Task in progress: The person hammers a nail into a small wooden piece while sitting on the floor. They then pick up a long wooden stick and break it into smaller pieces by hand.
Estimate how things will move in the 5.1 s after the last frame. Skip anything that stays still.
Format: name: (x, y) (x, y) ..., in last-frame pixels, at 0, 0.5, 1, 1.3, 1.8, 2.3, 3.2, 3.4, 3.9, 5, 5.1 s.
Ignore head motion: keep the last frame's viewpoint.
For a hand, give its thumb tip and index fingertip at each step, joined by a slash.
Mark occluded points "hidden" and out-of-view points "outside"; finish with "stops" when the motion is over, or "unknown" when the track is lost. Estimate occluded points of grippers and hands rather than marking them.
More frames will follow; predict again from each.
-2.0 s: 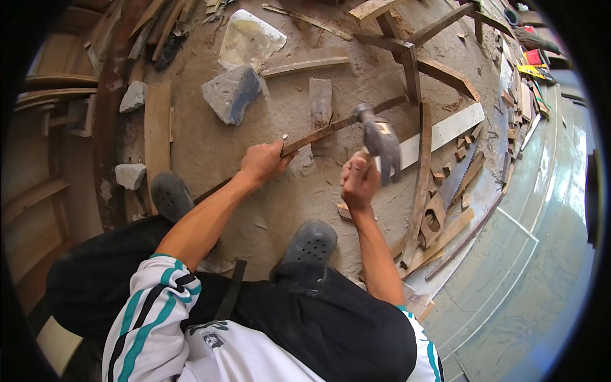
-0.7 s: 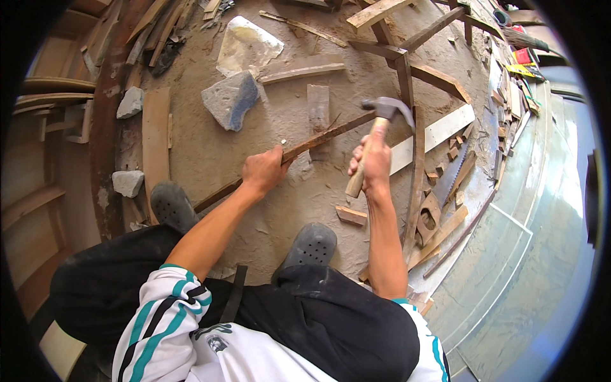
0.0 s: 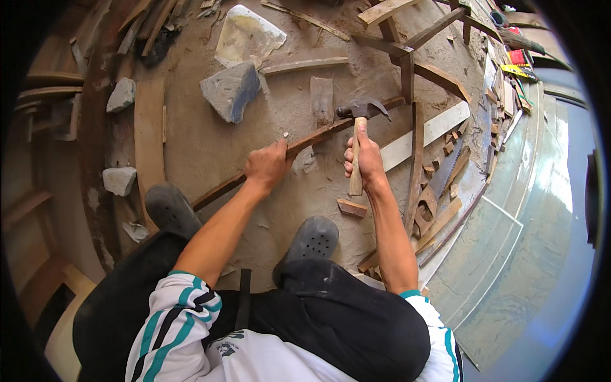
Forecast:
claw hammer with wooden handle: (360, 134) (385, 126) (377, 133) (373, 132) (372, 120) (372, 117) (379, 120) (381, 119) (364, 112) (339, 141) (351, 135)
long dark wooden stick: (289, 150) (294, 166) (273, 174) (259, 186) (243, 191) (234, 169) (233, 160) (215, 171) (217, 194) (235, 201) (235, 202)
wide light plywood plank: (149, 141) (149, 141) (149, 141) (149, 141) (151, 152) (128, 108) (123, 70) stops
left hand: (292, 156)/(282, 150) (308, 171)/(291, 165) (337, 132)/(313, 114) (295, 117)/(280, 102) (176, 187)/(143, 183) (157, 138)/(117, 135) (203, 119)/(187, 112) (227, 174)/(211, 168) (228, 194)/(215, 191) (287, 175)/(277, 170) (287, 171)/(280, 169)
right hand: (363, 123)/(351, 144) (365, 130)/(371, 141) (361, 139)/(370, 138) (357, 139)/(366, 137) (360, 134)/(368, 131) (363, 128)/(370, 127) (366, 130)/(374, 125) (368, 128)/(370, 132) (353, 125)/(360, 120) (325, 149)/(332, 146) (336, 143)/(343, 142)

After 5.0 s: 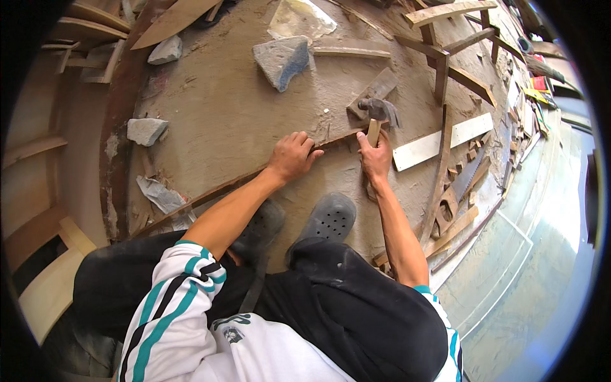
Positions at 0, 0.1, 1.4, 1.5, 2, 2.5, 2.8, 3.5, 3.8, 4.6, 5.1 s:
claw hammer with wooden handle: (374, 128) (386, 125) (387, 121) (386, 120) (389, 119) (392, 121) (389, 119) (381, 110) (386, 114) (355, 160) (356, 161)
long dark wooden stick: (263, 170) (263, 171) (275, 160) (274, 160) (273, 161) (281, 165) (279, 166) (272, 165) stops
left hand: (321, 152)/(311, 146) (321, 148)/(314, 145) (340, 138)/(341, 132) (339, 144)/(343, 139) (336, 149)/(338, 138) (336, 137)/(333, 133) (329, 133)/(325, 131) (310, 120)/(305, 116) (308, 157)/(300, 142) (302, 167)/(298, 153) (301, 167)/(303, 151)
right hand: (360, 133)/(366, 133) (371, 130)/(377, 131) (370, 124)/(380, 129) (370, 122)/(380, 127) (372, 122)/(381, 124) (378, 125)/(384, 132) (376, 123)/(380, 131) (370, 119)/(382, 120) (374, 119)/(385, 120) (341, 169)/(349, 174) (341, 167)/(347, 159)

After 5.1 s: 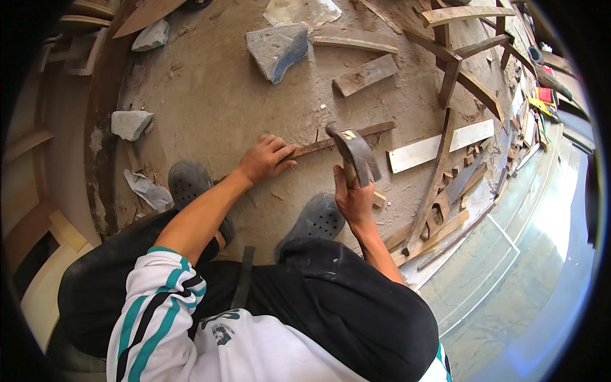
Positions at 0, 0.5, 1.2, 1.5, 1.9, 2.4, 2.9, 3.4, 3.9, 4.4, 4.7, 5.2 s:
claw hammer with wooden handle: (352, 164) (358, 149) (337, 148) (350, 150) (342, 146) (388, 180) (375, 158) (320, 115) (355, 129) (337, 146) (352, 133) (348, 134)
small reddish wooden block: (379, 201) (379, 201) (379, 201) (379, 201) (379, 201) (369, 193) (356, 168) (268, 134) (274, 147) (277, 146) stops
left hand: (293, 164)/(296, 147) (288, 160)/(287, 137) (291, 160)/(294, 135) (291, 161)/(293, 136) (291, 161)/(294, 136) (289, 159)/(294, 136) (317, 160)/(319, 136) (262, 132)/(250, 124) (275, 149)/(269, 140) (291, 160)/(275, 142) (291, 162)/(276, 142) (292, 165)/(282, 141)
right hand: (335, 170)/(342, 162) (343, 159)/(352, 160) (331, 161)/(340, 162) (332, 161)/(341, 158) (332, 157)/(341, 159) (372, 200)/(384, 187) (351, 176)/(362, 161) (310, 138)/(321, 126) (336, 149)/(345, 141) (325, 158)/(336, 162) (334, 148)/(340, 145) (336, 148)/(344, 152)

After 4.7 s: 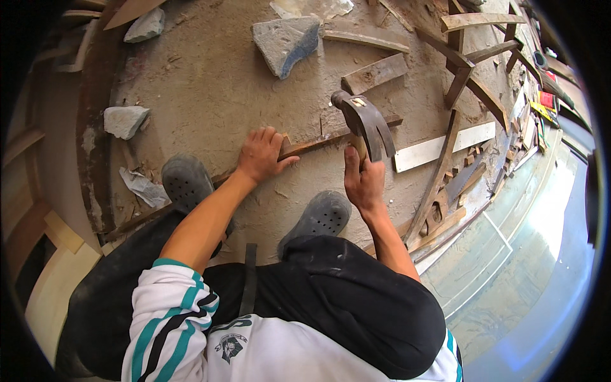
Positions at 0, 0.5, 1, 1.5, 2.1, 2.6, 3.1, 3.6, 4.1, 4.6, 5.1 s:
claw hammer with wooden handle: (361, 135) (357, 136) (366, 122) (354, 161) (344, 147) (360, 137) (359, 131) (334, 133) (364, 138) (357, 149) (362, 147)
small reddish wooden block: (284, 141) (284, 141) (284, 141) (285, 141) (283, 139) (284, 139) hidden hidden hidden (249, 135) (278, 136)
left hand: (295, 159)/(279, 139) (296, 161)/(285, 137) (291, 154)/(296, 137) (297, 156)/(283, 132) (296, 155)/(278, 132) (295, 155)/(281, 132) (300, 158)/(289, 135) (301, 153)/(293, 131) (300, 149)/(298, 136) (300, 147)/(292, 129) (302, 147)/(277, 120)
right hand: (342, 150)/(347, 146) (345, 150)/(351, 153) (341, 130)/(355, 138) (338, 165)/(345, 163) (333, 160)/(340, 153) (338, 150)/(348, 150) (335, 142)/(345, 141) (328, 147)/(339, 146) (349, 151)/(358, 161) (335, 159)/(345, 153) (336, 151)/(346, 143)

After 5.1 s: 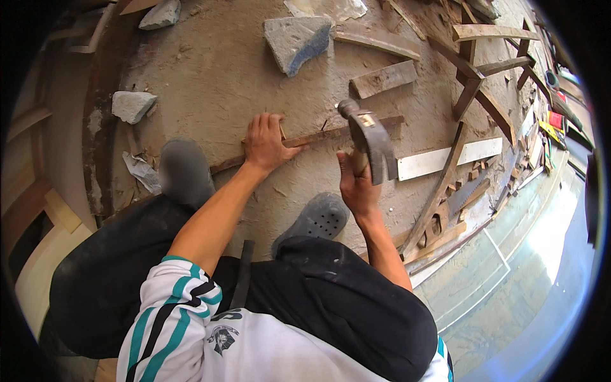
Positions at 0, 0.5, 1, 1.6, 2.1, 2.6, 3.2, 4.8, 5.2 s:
claw hammer with wooden handle: (364, 150) (356, 153) (341, 148) (356, 155) (367, 157) (349, 159) (305, 165) (370, 181) (371, 175)
small reddish wooden block: (281, 133) (280, 134) (280, 134) (281, 137) (280, 136) (278, 135) (269, 135) hidden (256, 138)
left hand: (305, 147)/(281, 118) (304, 149)/(281, 124) (303, 148)/(280, 124) (303, 147)/(280, 122) (301, 151)/(280, 125) (302, 149)/(279, 124) (273, 147)/(266, 121) (304, 129)/(299, 126) (323, 122)/(313, 118)
right hand: (337, 152)/(348, 145) (336, 159)/(345, 154) (330, 161)/(337, 152) (343, 163)/(352, 159) (348, 163)/(357, 158) (351, 169)/(365, 166) (316, 170)/(328, 166) (357, 193)/(372, 200) (359, 184)/(366, 192)

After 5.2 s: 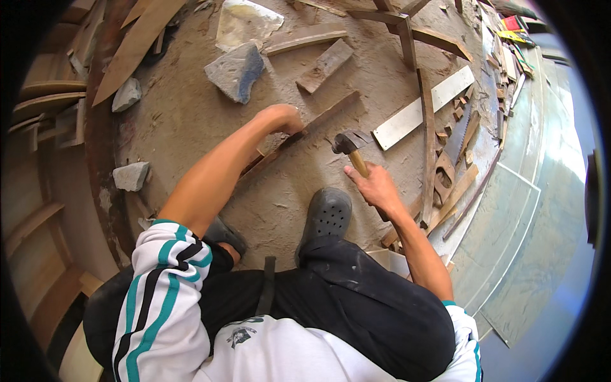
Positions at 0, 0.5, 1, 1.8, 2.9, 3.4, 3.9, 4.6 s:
claw hammer with wooden handle: (356, 157) (335, 147) (330, 148) (329, 140) (328, 147) (327, 156) (331, 146) (322, 148)
left hand: (294, 128)/(286, 129) (295, 127)/(288, 131) (291, 127)/(287, 134) (269, 138)/(258, 127) (289, 171)/(270, 132) (289, 166)/(269, 132) (292, 165)/(268, 128) unknown
right hand: (346, 169)/(359, 174) (325, 160)/(336, 164) (322, 160)/(336, 167) (321, 153)/(333, 158) (315, 157)/(322, 156) (320, 169)/(325, 162) (331, 165)/(339, 148) (319, 161)/(325, 140)

